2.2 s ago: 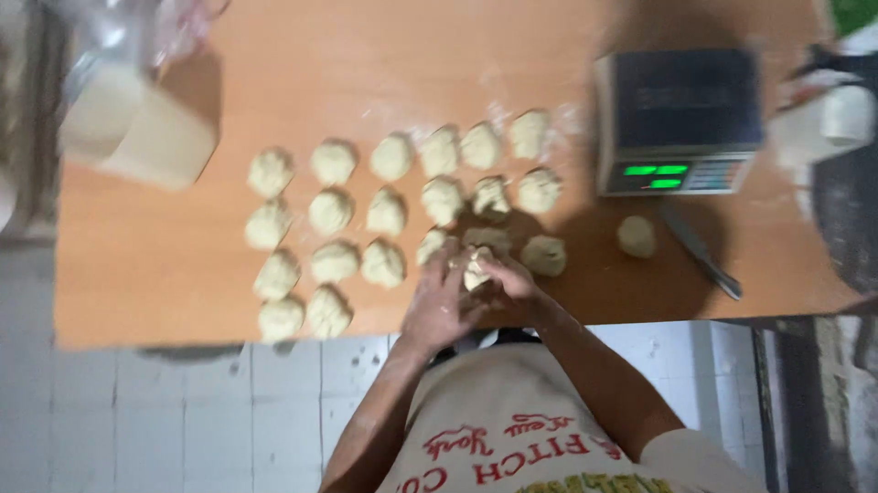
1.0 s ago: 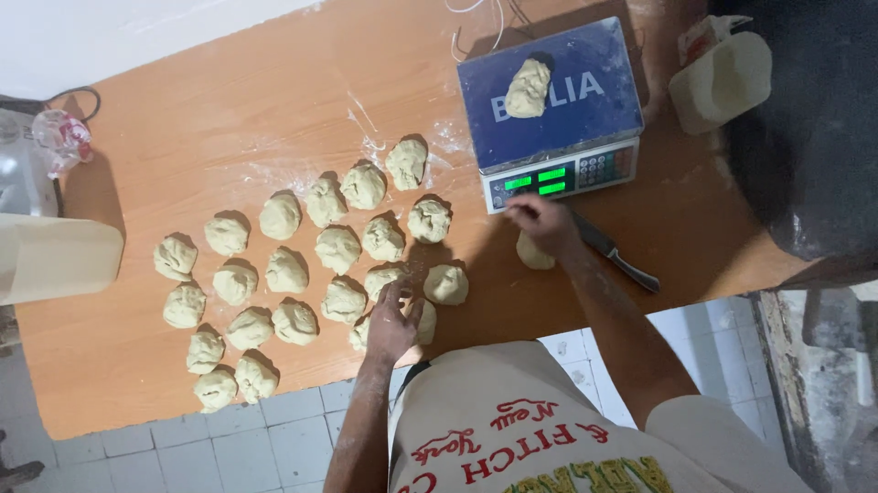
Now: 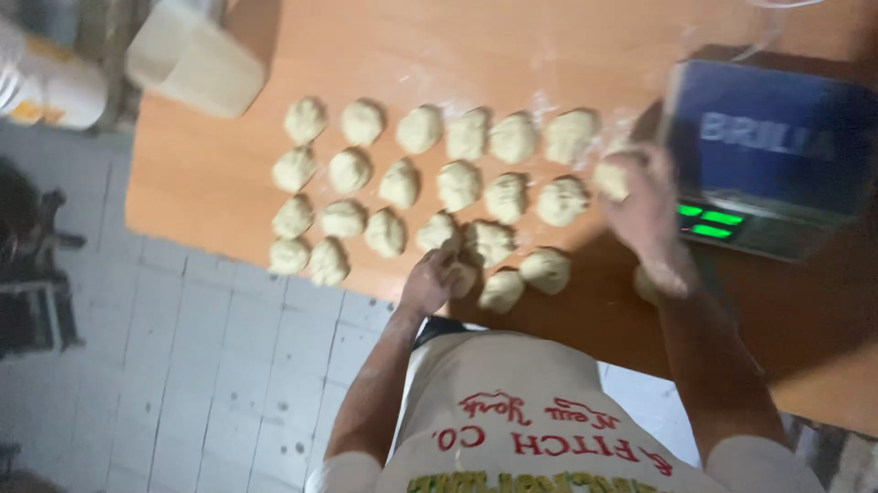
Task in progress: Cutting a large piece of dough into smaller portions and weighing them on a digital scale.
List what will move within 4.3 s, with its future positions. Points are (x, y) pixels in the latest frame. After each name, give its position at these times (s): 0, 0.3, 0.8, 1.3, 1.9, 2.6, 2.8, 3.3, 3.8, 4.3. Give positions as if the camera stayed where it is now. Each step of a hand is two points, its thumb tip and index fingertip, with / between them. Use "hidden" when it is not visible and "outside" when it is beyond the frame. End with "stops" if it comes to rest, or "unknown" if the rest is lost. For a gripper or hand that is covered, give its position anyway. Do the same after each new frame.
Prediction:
dough ball: (613, 178) (424, 269) (419, 263) (422, 272) stops
dough ball: (288, 255) (288, 255) (313, 247) (395, 239) (778, 141) (778, 141) (778, 141) (771, 132) (439, 230) (295, 249)
left hand: (455, 273)/(452, 256) (364, 259)/(356, 248) (333, 256)/(310, 244) (395, 248)/(389, 214) (531, 249)/(531, 221) (578, 247)/(580, 218) (576, 247)/(577, 221) (534, 247)/(533, 219) (393, 260)/(387, 241) (303, 259)/(292, 243)
right hand: (601, 195)/(606, 167) (424, 288)/(414, 253) (401, 264)/(394, 243) (576, 192)/(582, 197) (663, 196)/(677, 183) (810, 195)/(808, 187) (831, 182)/(828, 175) (749, 154)/(778, 120) (444, 248)/(434, 230) (320, 247)/(316, 235)

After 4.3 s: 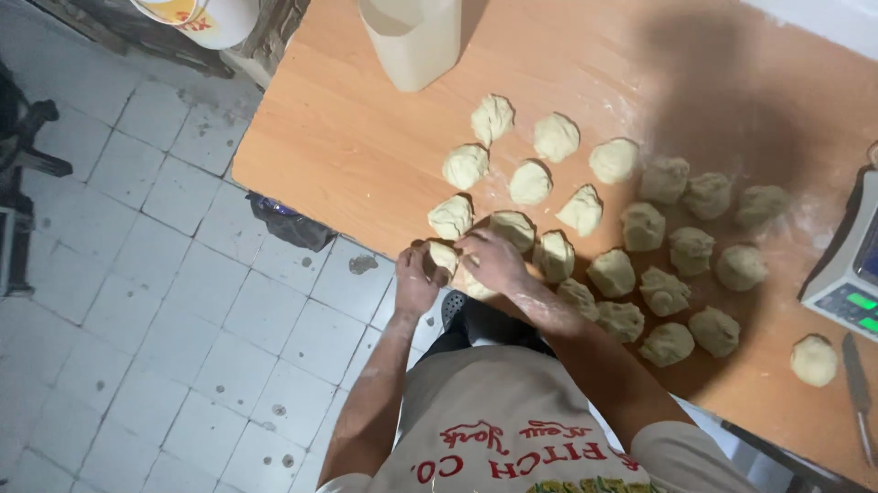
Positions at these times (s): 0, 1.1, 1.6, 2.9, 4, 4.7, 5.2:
dough ball: (442, 257) (449, 283) stops
dough ball: (491, 118) (530, 234) (671, 305) outside stops
small dough piece: (814, 360) (814, 360) (814, 360) (814, 360) (814, 360) (829, 382) (858, 393)
left hand: (444, 269)/(428, 247) (539, 260)/(524, 227) (669, 316)/(657, 275) (823, 303)/(821, 297) outside (837, 390)/(829, 379) (800, 389)/(799, 362)
right hand: (463, 260)/(461, 246) (539, 234)/(549, 216) (684, 313)/(682, 296) outside outside (827, 385)/(811, 363) (871, 394)/(862, 382)

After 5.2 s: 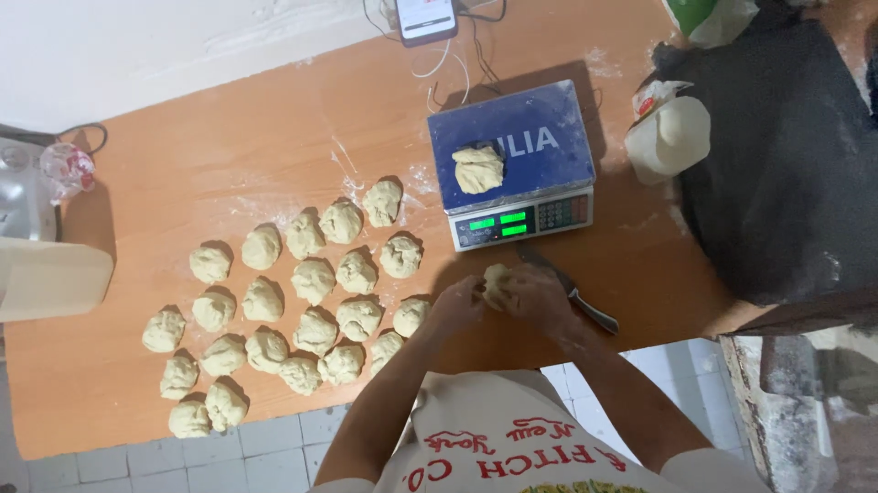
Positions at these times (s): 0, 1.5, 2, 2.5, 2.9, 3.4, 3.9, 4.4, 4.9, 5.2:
dough ball: (477, 168) (224, 245) (160, 265) stops
dough ball: (261, 246) (326, 234) (278, 252) (463, 181) (503, 127) (503, 127) (503, 127) (493, 142) (488, 130) (488, 130)
small dough piece: (498, 286) (491, 277) (491, 277) (491, 277) (491, 277) (491, 277) (491, 277) (491, 277) (491, 277) (482, 270)
left hand: (484, 305)/(481, 282) (245, 254)/(219, 240) (265, 266)/(248, 250) (425, 208)/(405, 180) (443, 283)/(440, 269) (465, 296)/(463, 288) (496, 221)/(497, 209) (510, 161)/(506, 146) (475, 187)/(478, 155) (442, 272)/(439, 246)
right hand: (497, 283)/(499, 275) (324, 245)/(318, 234) (281, 256)/(262, 239) (453, 209)/(462, 167) (494, 238)/(501, 231) (513, 282)/(518, 271) (541, 183)/(541, 173) (514, 158)/(514, 154) (533, 179)/(532, 179) (488, 275)/(504, 275)

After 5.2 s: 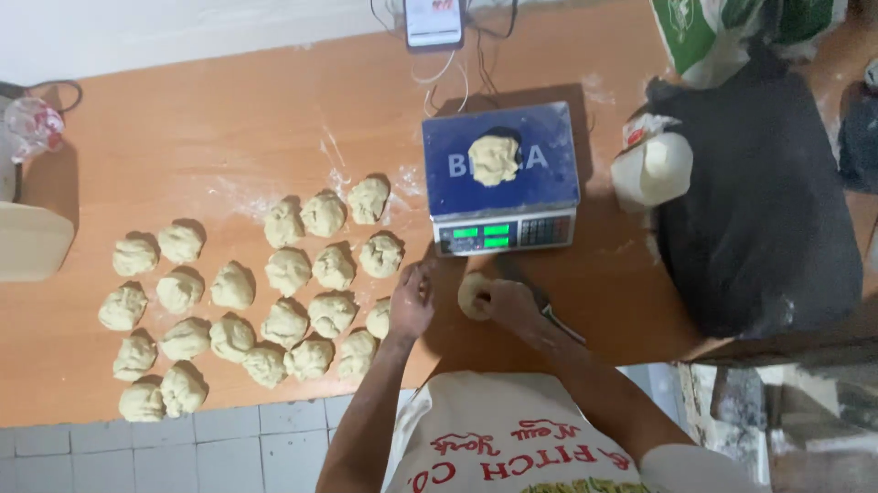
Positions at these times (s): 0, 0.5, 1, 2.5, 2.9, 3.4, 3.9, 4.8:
dough ball: (492, 159) (492, 159) (492, 159) (492, 159) (492, 159) (448, 187) (254, 257) (240, 234)
left hand: (434, 293)/(434, 266) (424, 332)/(429, 311) (489, 234)/(490, 209) (442, 328)/(438, 317) (441, 319)/(438, 303) (415, 308)/(413, 299) (269, 247)/(255, 253) (358, 331)/(355, 322)
right hand: (478, 299)/(494, 301) (468, 314)/(489, 307) (514, 187)/(525, 179) (462, 329)/(469, 319) (515, 254)/(521, 246) (454, 208)/(446, 193) (453, 305)/(463, 268) (492, 235)/(498, 230)

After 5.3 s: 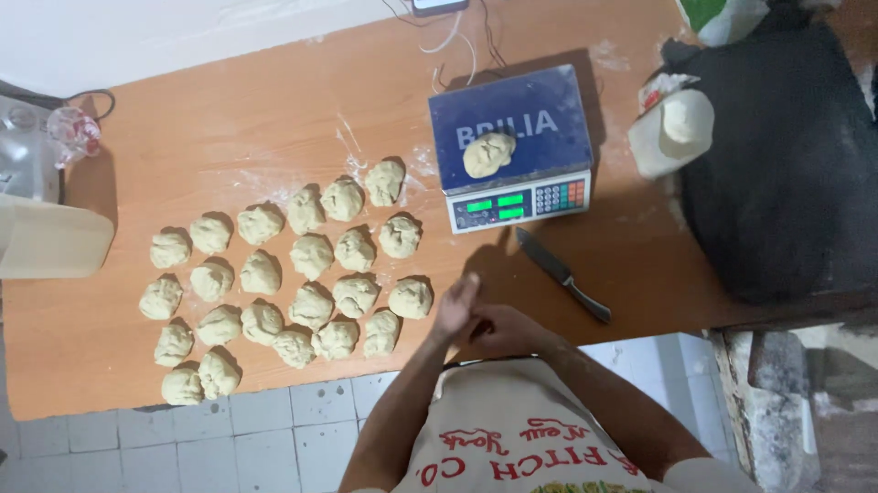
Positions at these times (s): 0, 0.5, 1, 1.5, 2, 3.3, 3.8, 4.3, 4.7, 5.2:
small dough piece: (488, 153) (488, 153) (488, 153) (475, 164) (429, 269) (421, 353) (449, 305) (446, 307) stops
kitchen knife: (564, 277) (564, 277) (595, 280) (634, 282) stops
small plastic flour container: (672, 131) (672, 131) (672, 131) (672, 131) (672, 131) (672, 131) (672, 131) (678, 162) (542, 216) (376, 276)
left hand: (478, 281)/(476, 279) (453, 279)/(454, 281) (437, 310)/(440, 308) (454, 284)/(454, 281) (429, 259)/(434, 249) (425, 330)/(423, 320) (441, 317)/(442, 291) (487, 283)/(478, 254) (506, 251)/(485, 224) (367, 278)/(349, 266)
right hand: (475, 341)/(467, 325) (487, 328)/(482, 312) (555, 318)/(558, 297) (474, 186)/(481, 162) (449, 282)/(448, 261) (491, 346)/(493, 339) (622, 212)/(638, 198) (670, 202)/(672, 194) (569, 267)/(546, 257) (400, 292)/(399, 280)

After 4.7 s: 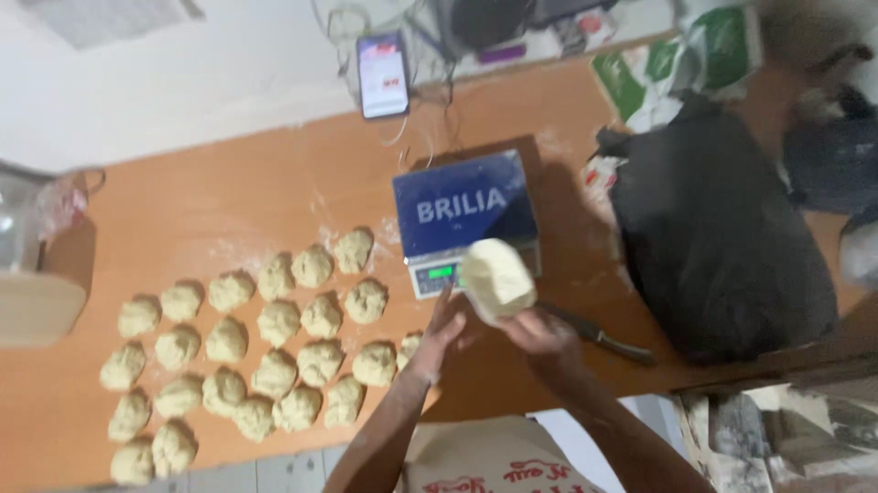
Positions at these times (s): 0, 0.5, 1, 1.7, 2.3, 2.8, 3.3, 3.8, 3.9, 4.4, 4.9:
small plastic flour container: (497, 281) (339, 334) (213, 307) (110, 271) (107, 299) (108, 304) (118, 308) (118, 308) (117, 307) (153, 280) (199, 243)
left hand: (462, 313)/(447, 286) (329, 336)/(315, 324) (197, 295)/(202, 288) (92, 271)/(106, 269) (94, 306)/(117, 293) (91, 313)/(124, 302) (105, 314)/(133, 302) (104, 313)/(131, 301) (103, 315)/(130, 303) (143, 278)/(159, 273) (182, 238)/(199, 238)
right hand: (525, 330)/(502, 320) (364, 351)/(364, 340) (270, 303)/(261, 285) (116, 195)/(125, 185) (201, 175)/(208, 175) (160, 143)/(163, 141) (250, 175)/(262, 172) (292, 139)/(303, 137) (301, 143)/(313, 148) (149, 282)/(149, 274) (223, 194)/(237, 192)

